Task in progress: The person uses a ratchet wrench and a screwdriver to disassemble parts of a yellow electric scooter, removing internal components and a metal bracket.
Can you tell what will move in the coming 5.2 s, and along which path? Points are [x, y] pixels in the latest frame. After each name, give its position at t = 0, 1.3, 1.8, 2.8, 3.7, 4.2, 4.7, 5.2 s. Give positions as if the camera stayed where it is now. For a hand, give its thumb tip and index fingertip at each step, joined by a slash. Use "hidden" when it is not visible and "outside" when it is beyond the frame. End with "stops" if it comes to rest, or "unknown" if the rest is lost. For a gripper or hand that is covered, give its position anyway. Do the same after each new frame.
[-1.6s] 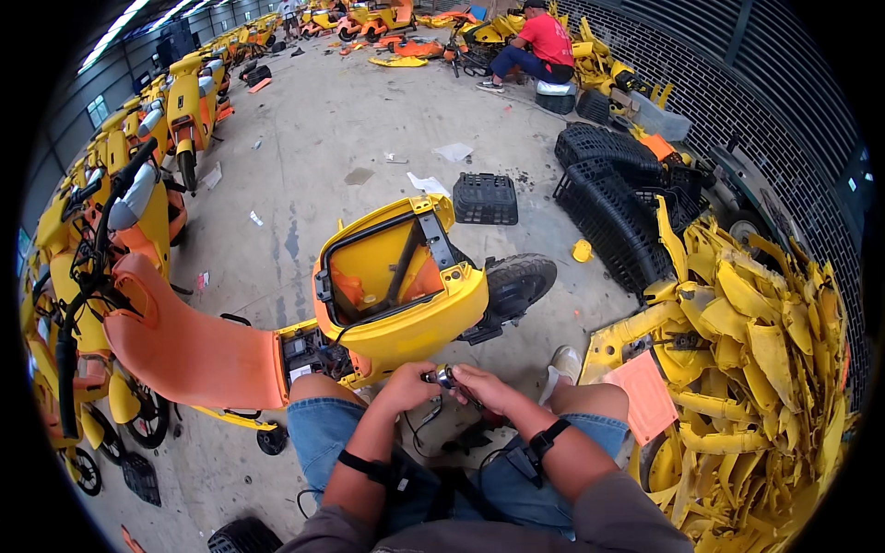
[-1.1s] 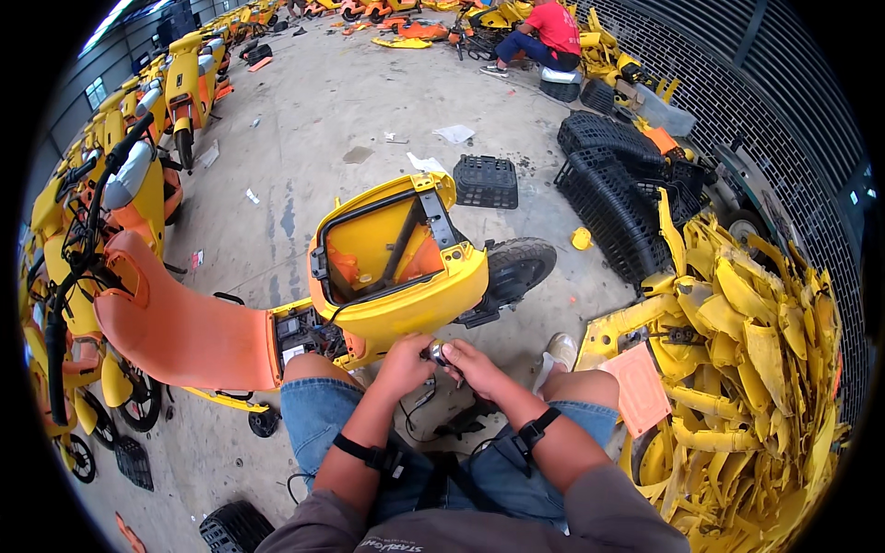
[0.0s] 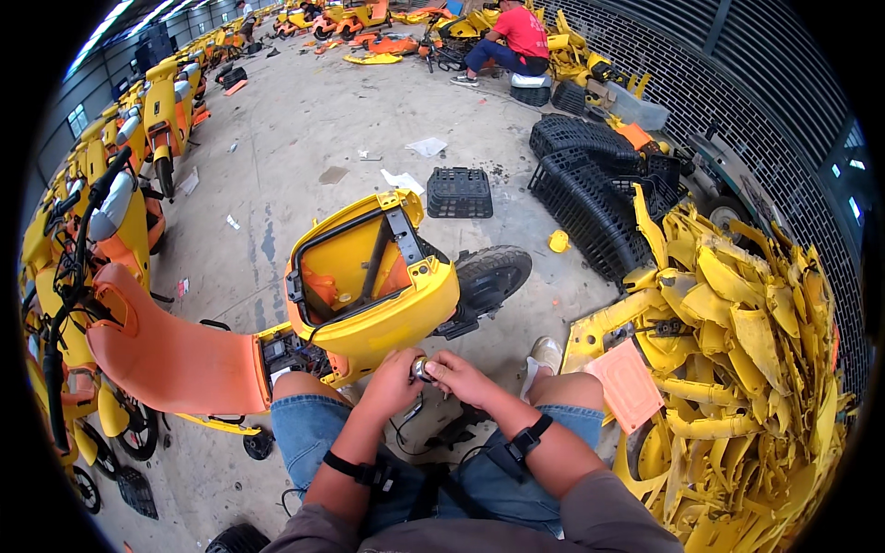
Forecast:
left hand: [421, 380]/[423, 358] [424, 388]/[416, 384] [417, 385]/[409, 378] [421, 394]/[414, 383] [416, 397]/[409, 391] [419, 390]/[410, 386] [421, 380]/[415, 370] [418, 378]/[409, 372]

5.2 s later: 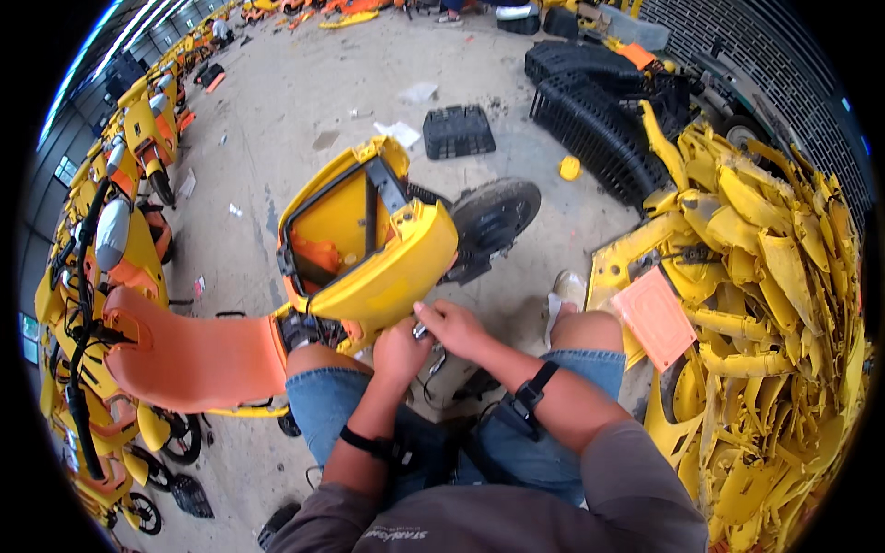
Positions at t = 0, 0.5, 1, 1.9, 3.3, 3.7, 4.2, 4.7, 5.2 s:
ratchet wrench with red and black handle: [423, 332] [440, 327] [448, 318] [492, 331] [493, 327] [494, 323] [493, 326] [494, 322] [488, 312]
left hand: [427, 333]/[417, 328] [442, 335]/[430, 331] [447, 325]/[433, 310] [368, 327]/[359, 266] outside [422, 190]/[406, 126] [426, 173]/[410, 119] [333, 292]/[322, 256] outside
right hand: [419, 306]/[428, 318] [425, 327]/[445, 320] [445, 299]/[446, 311] [508, 264]/[495, 292] [508, 259]/[498, 284] [510, 256]/[498, 283] [508, 257]/[498, 284] [503, 256]/[495, 284] [491, 256]/[490, 283]

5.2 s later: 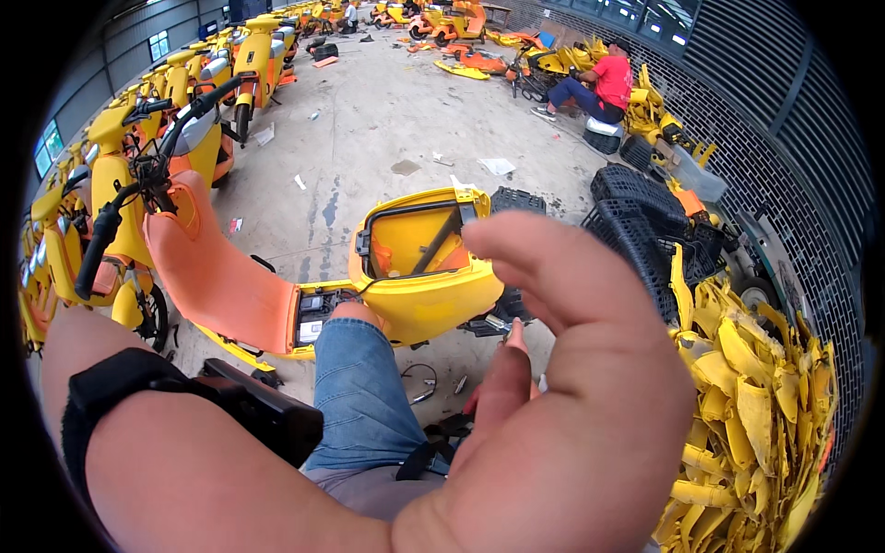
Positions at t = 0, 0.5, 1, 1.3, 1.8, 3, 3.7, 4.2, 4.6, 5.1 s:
ratchet wrench with red and black handle: [495, 362] [498, 370] [501, 378] [513, 382] [511, 392] [497, 361] [499, 378] [494, 374] [490, 355] [478, 370]
left hand: [541, 444]/[547, 425] [664, 385]/[665, 378] [496, 265]/[498, 254] [428, 337]/[437, 333] [431, 373]/[434, 369] [469, 366]/[470, 368] [447, 357]/[447, 343] [444, 353]/[444, 341] [443, 360]/[447, 346] [450, 333]/[458, 332]
right hand: [516, 319]/[505, 340] [518, 320]/[504, 339] [529, 331]/[515, 350] [536, 341]/[527, 353] [520, 352]/[534, 347] [498, 324]/[512, 315] [473, 343]/[521, 336] [468, 344]/[512, 330] [462, 356]/[504, 338] [457, 335]/[494, 337]

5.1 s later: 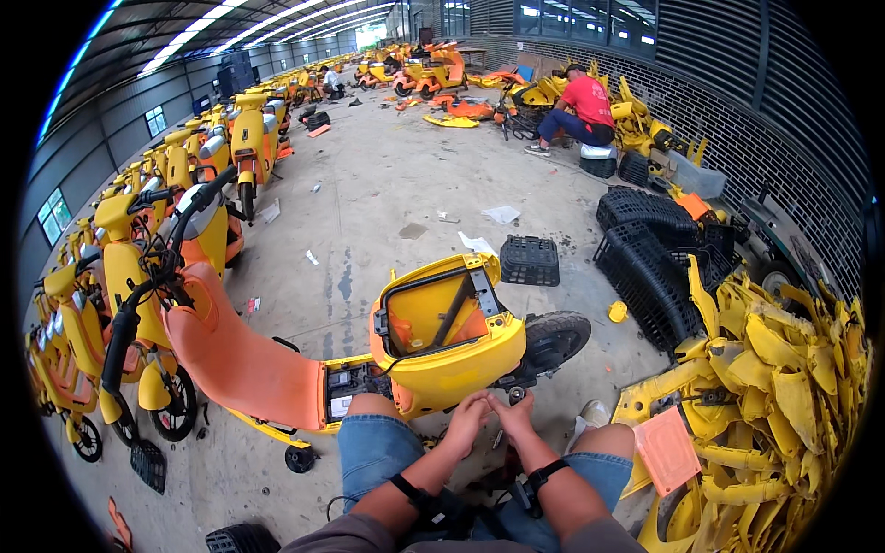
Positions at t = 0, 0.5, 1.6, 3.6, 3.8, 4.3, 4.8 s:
ratchet wrench with red and black handle: [514, 426] [517, 434] [526, 425] [531, 429] [523, 431] [532, 423] [542, 421]
left hand: [481, 397]/[489, 394] [483, 397]/[494, 398] [489, 434]/[502, 425] [486, 436]/[494, 423] [494, 440]/[507, 430] [484, 435]/[495, 416] [480, 430]/[494, 412]
right hand: [488, 396]/[526, 390] [492, 398]/[529, 393] [489, 423]/[532, 379] [495, 426]/[527, 384] [488, 427]/[523, 385] [496, 420]/[536, 378] [505, 405]/[546, 374]

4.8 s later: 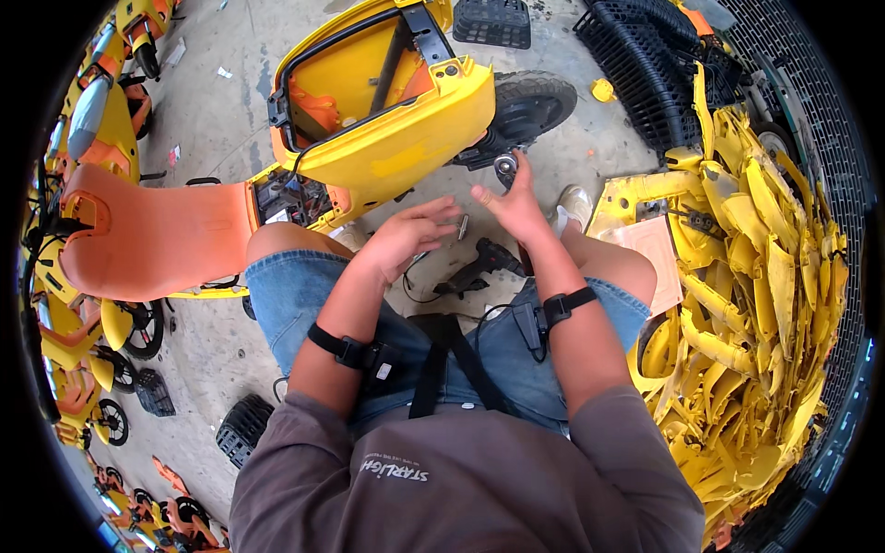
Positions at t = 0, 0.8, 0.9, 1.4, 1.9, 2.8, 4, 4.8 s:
ratchet wrench with red and black handle: [516, 214] [494, 228] [500, 225] [492, 238] [471, 231] [465, 227] [467, 231] [463, 241]
left hand: [436, 232]/[452, 202] [435, 244]/[443, 182] [434, 245]/[441, 183] [430, 188]/[440, 170] [455, 187]/[451, 171] [439, 175]/[439, 167] [460, 181]/[438, 159] [459, 185]/[439, 159]
right hand: [467, 193]/[519, 151] [443, 207]/[493, 163] [455, 196]/[502, 159] [487, 171]/[471, 167] [477, 169]/[461, 180] [464, 170]/[450, 175] [461, 169]/[442, 174] [459, 176]/[441, 185]

